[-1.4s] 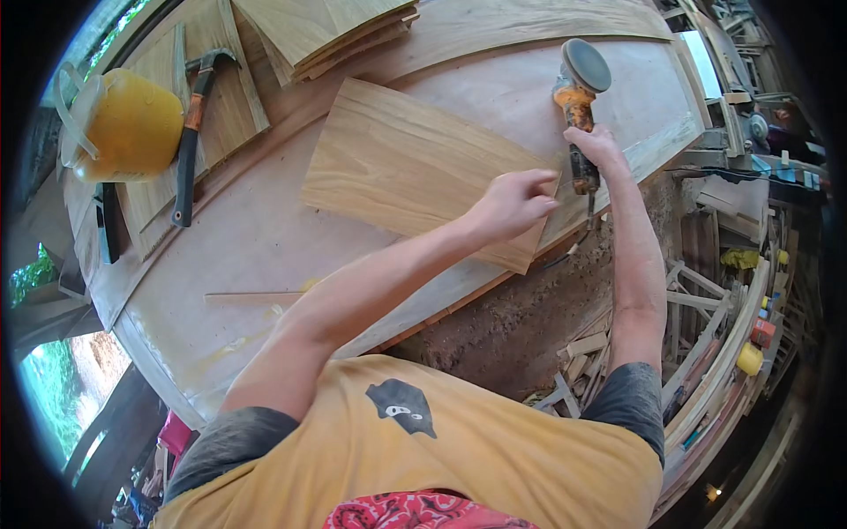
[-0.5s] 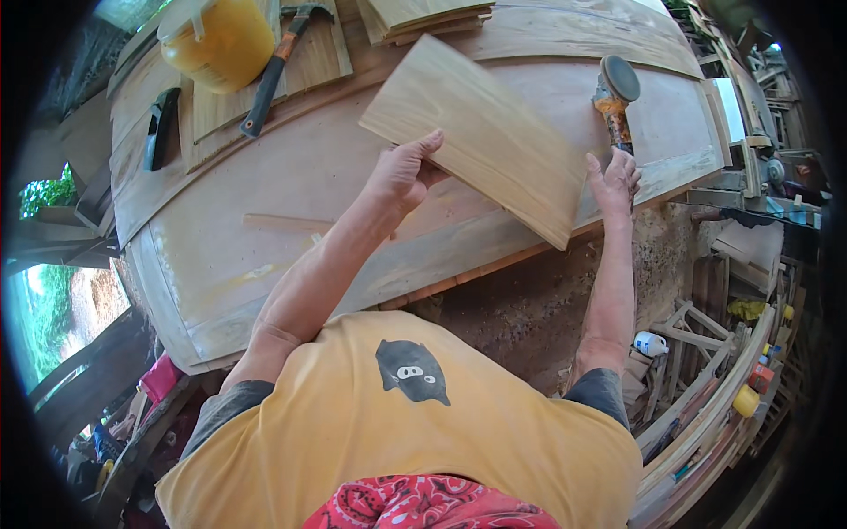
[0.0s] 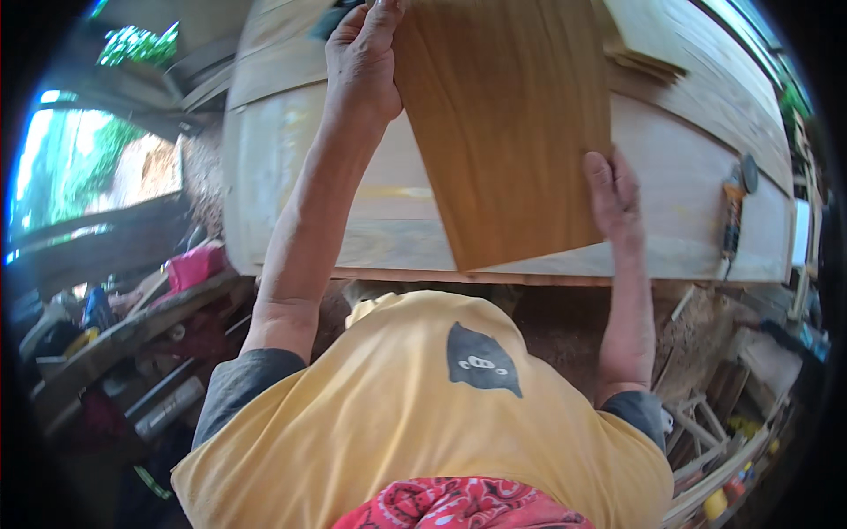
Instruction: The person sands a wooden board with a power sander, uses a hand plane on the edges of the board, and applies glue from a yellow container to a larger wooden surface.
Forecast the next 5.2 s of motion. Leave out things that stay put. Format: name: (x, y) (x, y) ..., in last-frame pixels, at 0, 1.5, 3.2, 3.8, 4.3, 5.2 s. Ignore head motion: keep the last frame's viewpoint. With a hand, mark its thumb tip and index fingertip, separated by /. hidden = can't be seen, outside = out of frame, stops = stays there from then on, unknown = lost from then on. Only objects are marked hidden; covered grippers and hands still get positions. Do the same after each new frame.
rectangular wooden board: (510, 119) (307, 179) (307, 177) (301, 179) (303, 179) (296, 188)
left hand: outside (268, 153)/(268, 140) (262, 115)/(270, 119) (262, 116)/(270, 112) (264, 114)/(280, 126) (261, 187)/(257, 172)
right hand: (586, 152)/(589, 165) (320, 175)/(341, 156) (328, 102)/(340, 81) (315, 108)/(320, 83) (319, 122)/(320, 88) (309, 153)/(310, 119)

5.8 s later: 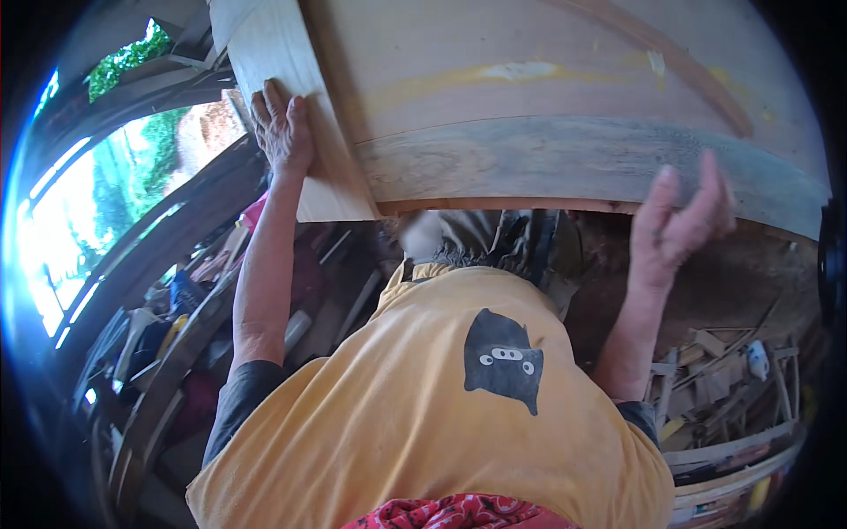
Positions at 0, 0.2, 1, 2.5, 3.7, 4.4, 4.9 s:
rectangular wooden board: (299, 106) (286, 111) (324, 123) (296, 95) (394, 109) (423, 79) (369, 110)
left hand: (295, 93)/(263, 81) (283, 99)/(254, 86) (283, 124)/(260, 106) (323, 218)/(309, 163) (379, 256)/(386, 247) (413, 250)/(425, 249) (411, 267)/(430, 267)
right hand: (662, 163)/(703, 144) (706, 171)/(740, 165) (467, 93)/(503, 32) (294, 80)/(313, 23) (438, 25)/outside (500, 1)/outside (373, 52)/(403, 23)

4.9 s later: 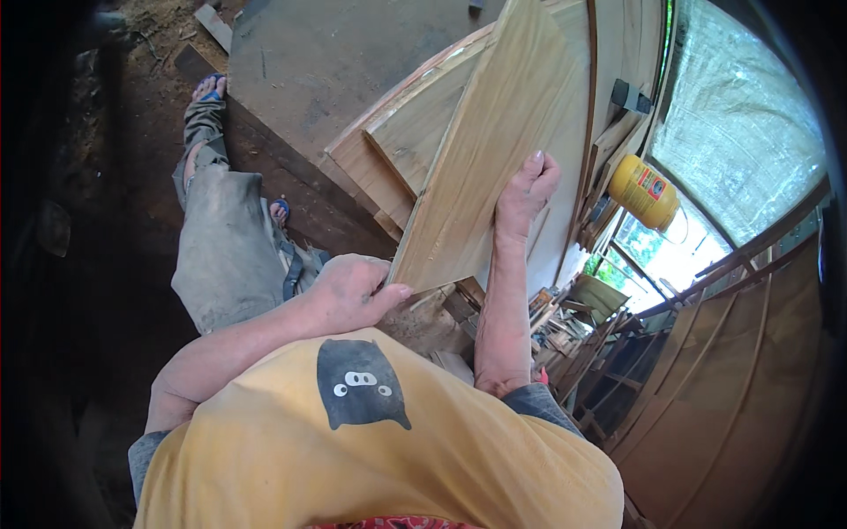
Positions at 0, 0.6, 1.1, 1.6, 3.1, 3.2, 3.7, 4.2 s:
rectangular wooden board: (487, 148) (450, 148) (447, 138) (456, 170) (588, 98) (589, 100) (577, 66) (585, 229)
left hand: (404, 290)/(385, 289) (495, 149)/(528, 91) (517, 123)/(550, 83) (541, 100)/(558, 55) (481, 165)/(505, 124) (480, 165)/(504, 125) (467, 173)/(490, 139) (497, 137)/(515, 81)
right hand: (534, 152)/(537, 156) (492, 171)/(522, 173) (485, 169)/(515, 186) (514, 210)/(488, 229) (640, 141)/(648, 133) (644, 142)/(650, 134) (638, 131)/(645, 119) (616, 271)/(613, 262)

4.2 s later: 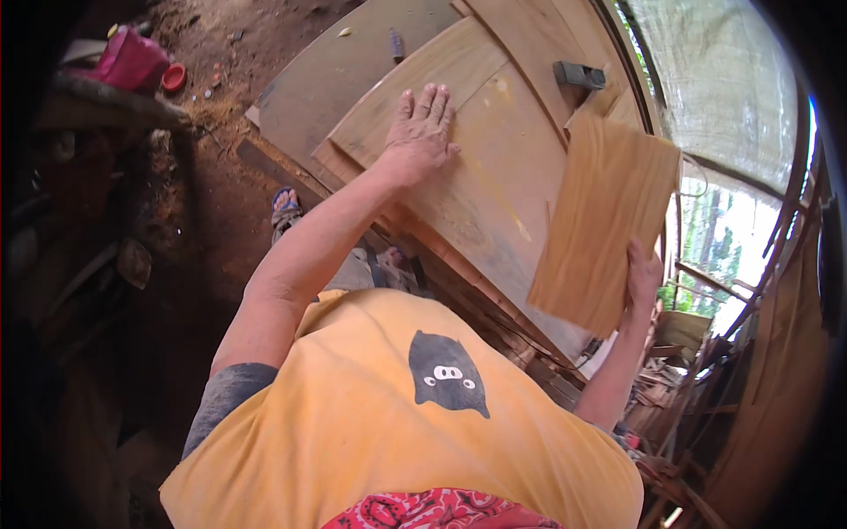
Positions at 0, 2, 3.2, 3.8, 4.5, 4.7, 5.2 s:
rectangular wooden board: (606, 222) (641, 245) stops
orange and black power sander: hidden (597, 324) (520, 204) (534, 212) (510, 189) (504, 192) (462, 164)
left hand: (457, 141)/(451, 95) (439, 134)/(417, 107) (512, 168)/(513, 174) (522, 161)/(515, 165) (511, 141)/(503, 143) (508, 149)/(501, 151) (488, 160)/(456, 149)
right hand: (631, 235)/(633, 234) (592, 323)/(586, 314) (548, 256)/(510, 241) (517, 276)/(532, 242) (517, 263)/(533, 224) (523, 271)/(521, 222) (462, 218)/(463, 196)

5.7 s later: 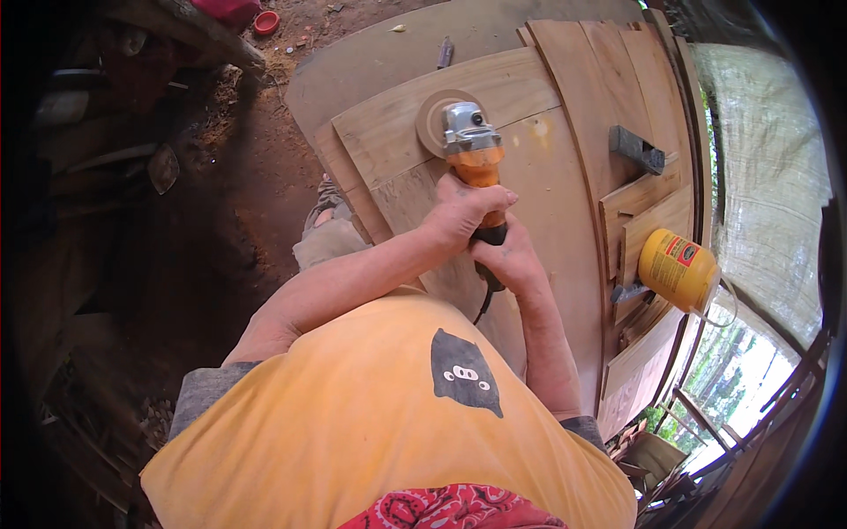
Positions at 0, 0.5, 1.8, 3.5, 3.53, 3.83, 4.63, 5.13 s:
orange and black power sander: (478, 175) (510, 151) (538, 141) (537, 135) (539, 136) (504, 164) (486, 158) (531, 134)
left hand: (505, 190)/(492, 184) (537, 167)/(524, 162) (564, 151)/(552, 149) (564, 154)/(554, 152) (566, 155)/(555, 154) (536, 184)/(526, 180) (526, 176)/(515, 171) (556, 148)/(546, 137)
right hand: (467, 243)/(474, 223) (496, 213)/(499, 206) (519, 188)/(523, 185) (515, 191)/(518, 184) (514, 193)/(517, 187) (491, 226)/(496, 211) (481, 226)/(487, 212) (515, 189)/(516, 185)

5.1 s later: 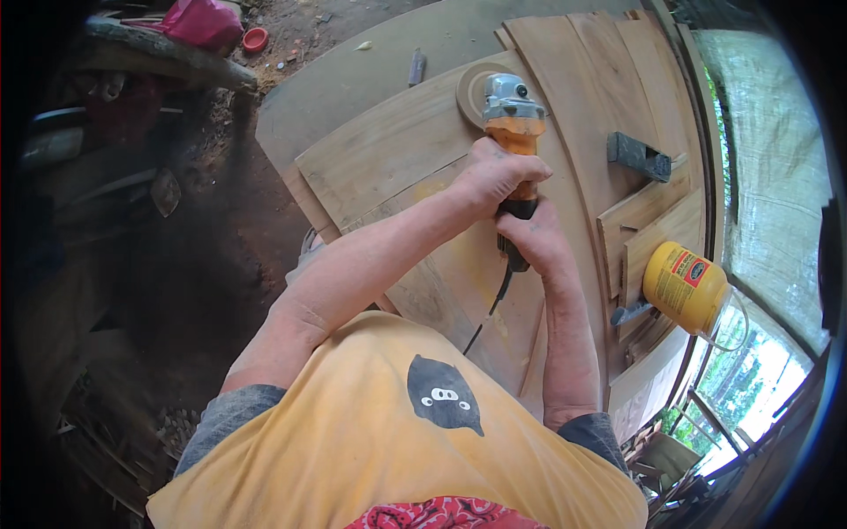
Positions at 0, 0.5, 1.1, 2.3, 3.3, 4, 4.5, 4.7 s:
orange and black power sander: (513, 152) (436, 187) (513, 150) (521, 145) (444, 179) (448, 212) (423, 250) (430, 262)
left hand: (541, 167)/(531, 155) (475, 203)/(466, 188) (543, 162)/(533, 153) (550, 159)/(539, 151) (477, 199)/(468, 187) (476, 232)/(466, 220) (453, 273)/(444, 257) (455, 290)/(449, 272)
right hand: (497, 215)/(500, 208) (443, 261)/(452, 239) (496, 211)/(500, 205) (499, 208)/(504, 203) (436, 253)/(443, 234) (446, 285)/(453, 260) (427, 315)/(435, 286) (427, 324)/(436, 294)

